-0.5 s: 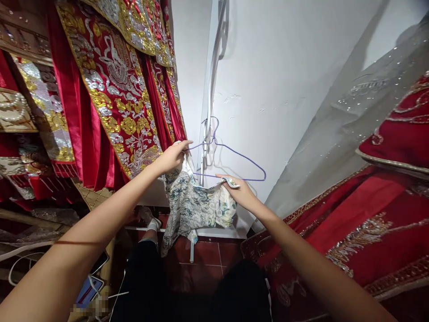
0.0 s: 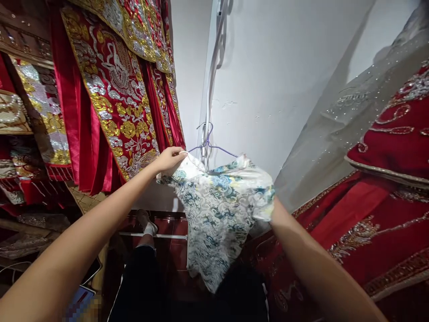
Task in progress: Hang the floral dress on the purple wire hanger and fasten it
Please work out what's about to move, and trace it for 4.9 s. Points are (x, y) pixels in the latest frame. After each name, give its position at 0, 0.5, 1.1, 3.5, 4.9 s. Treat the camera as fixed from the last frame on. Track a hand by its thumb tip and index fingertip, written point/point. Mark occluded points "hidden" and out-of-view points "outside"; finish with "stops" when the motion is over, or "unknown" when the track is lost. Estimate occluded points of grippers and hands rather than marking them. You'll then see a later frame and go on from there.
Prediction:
white floral dress: (218, 213) (205, 210) (208, 234) (198, 209) (204, 209)
purple wire hanger: (209, 154) (207, 152) (191, 178) (203, 155) (200, 163)
left hand: (187, 154)/(186, 159) (173, 153)/(165, 162) (197, 181)/(185, 190) (186, 223)/(183, 214) (194, 246)/(194, 241)

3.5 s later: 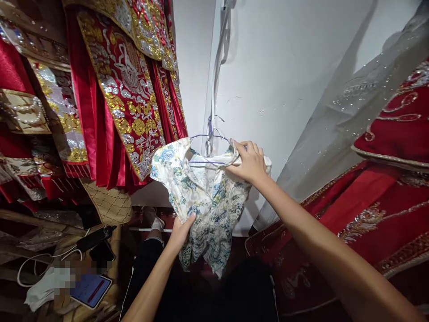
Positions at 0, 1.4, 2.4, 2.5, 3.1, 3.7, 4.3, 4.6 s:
white floral dress: (206, 201) (213, 202) (205, 202) (205, 203) (215, 199) (212, 202) (202, 190) (205, 194)
left hand: (196, 215)/(192, 207) (204, 236)/(204, 231) (204, 232)/(204, 229) (204, 233)/(205, 231) (213, 244)/(214, 246) (213, 203)/(214, 197) (169, 140)/(171, 143) (159, 186)/(161, 187)
right hand: (225, 163)/(232, 141) (207, 236)/(208, 250) (208, 220)/(211, 227) (207, 226)/(210, 232) (219, 157)/(219, 161) (224, 150)/(224, 157) (216, 178)/(219, 185) (214, 203)/(213, 210)

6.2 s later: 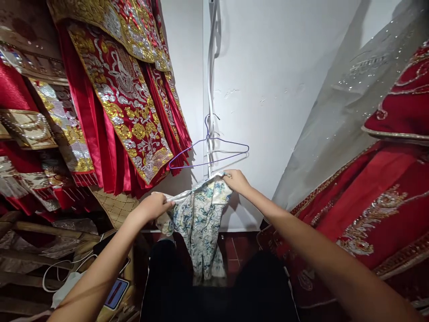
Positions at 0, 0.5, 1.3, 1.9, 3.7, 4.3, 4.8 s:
white floral dress: (200, 219) (204, 208) (210, 213) (218, 222) (219, 196) (220, 193) (172, 249)
purple wire hanger: (209, 151) (209, 151) (223, 153) (226, 153) (216, 146) (195, 145) (184, 176)
left hand: (174, 202)/(163, 211) (177, 183)/(170, 189) (186, 164)/(189, 157) (188, 156)/(192, 155) (179, 157)/(180, 160) (185, 151)/(181, 158) (205, 149)/(222, 156)
right hand: (223, 176)/(220, 174) (230, 171)/(223, 168) (238, 174)/(234, 175) (241, 184)/(228, 172) (257, 153)/(248, 157) (256, 136)/(233, 148) (211, 193)/(215, 165)

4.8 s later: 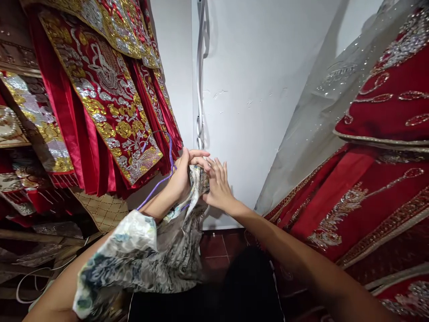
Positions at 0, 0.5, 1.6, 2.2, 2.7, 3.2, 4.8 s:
white floral dress: (158, 250) (197, 196) (202, 199) (202, 198) (207, 194) (205, 192) (204, 220)
purple wire hanger: (168, 177) (210, 137) (205, 154) stops
left hand: (192, 149)/(208, 156) (167, 189)/(175, 188) (206, 235)/(198, 216) (191, 228)/(180, 215) (211, 231)/(214, 233) (203, 174)/(205, 162) (197, 217)/(191, 224)
right hand: (200, 193)/(203, 165) (227, 159)/(237, 137) (219, 216)/(216, 218) (212, 223)/(217, 238) (212, 170)/(211, 175) (212, 158)/(209, 164) (213, 180)/(212, 175)

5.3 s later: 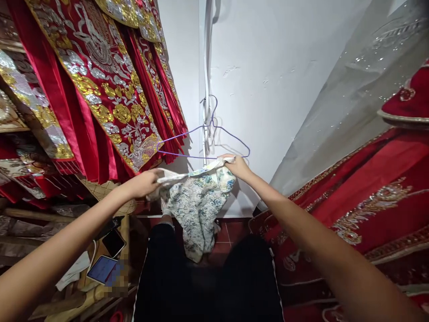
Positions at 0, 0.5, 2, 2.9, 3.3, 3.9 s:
white floral dress: (196, 201) (204, 195) (209, 184) (227, 180) (186, 237) (181, 214)
purple wire hanger: (206, 141) (219, 144) (208, 134) (228, 108) (188, 170) (172, 171)
left hand: (164, 186)/(160, 187) (179, 147)/(191, 134) (182, 129)/(176, 142) (192, 122)/(191, 114) (203, 141)/(191, 167) (186, 147)/(191, 155)
right hand: (224, 165)/(218, 161) (235, 171)/(228, 166) (265, 156)/(245, 157) (284, 135)/(284, 120) (217, 213)/(206, 179) (217, 190)/(201, 163)

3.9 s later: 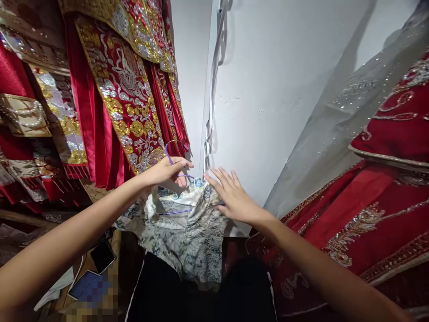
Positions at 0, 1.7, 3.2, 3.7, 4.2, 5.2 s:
white floral dress: (182, 225) (195, 195) (207, 197) (204, 194) (209, 192) (197, 194)
purple wire hanger: (176, 183) (207, 156) stops
left hand: (191, 162)/(195, 169) (181, 207)/(178, 205) (208, 228)/(210, 225) (204, 222)/(207, 222) (211, 232)/(213, 236) (155, 177)/(157, 181)
right hand: (217, 204)/(203, 178) (206, 222)/(206, 223) (207, 225)/(211, 224) (206, 207)/(206, 214) (216, 156)/(217, 159) (208, 197)/(211, 201)

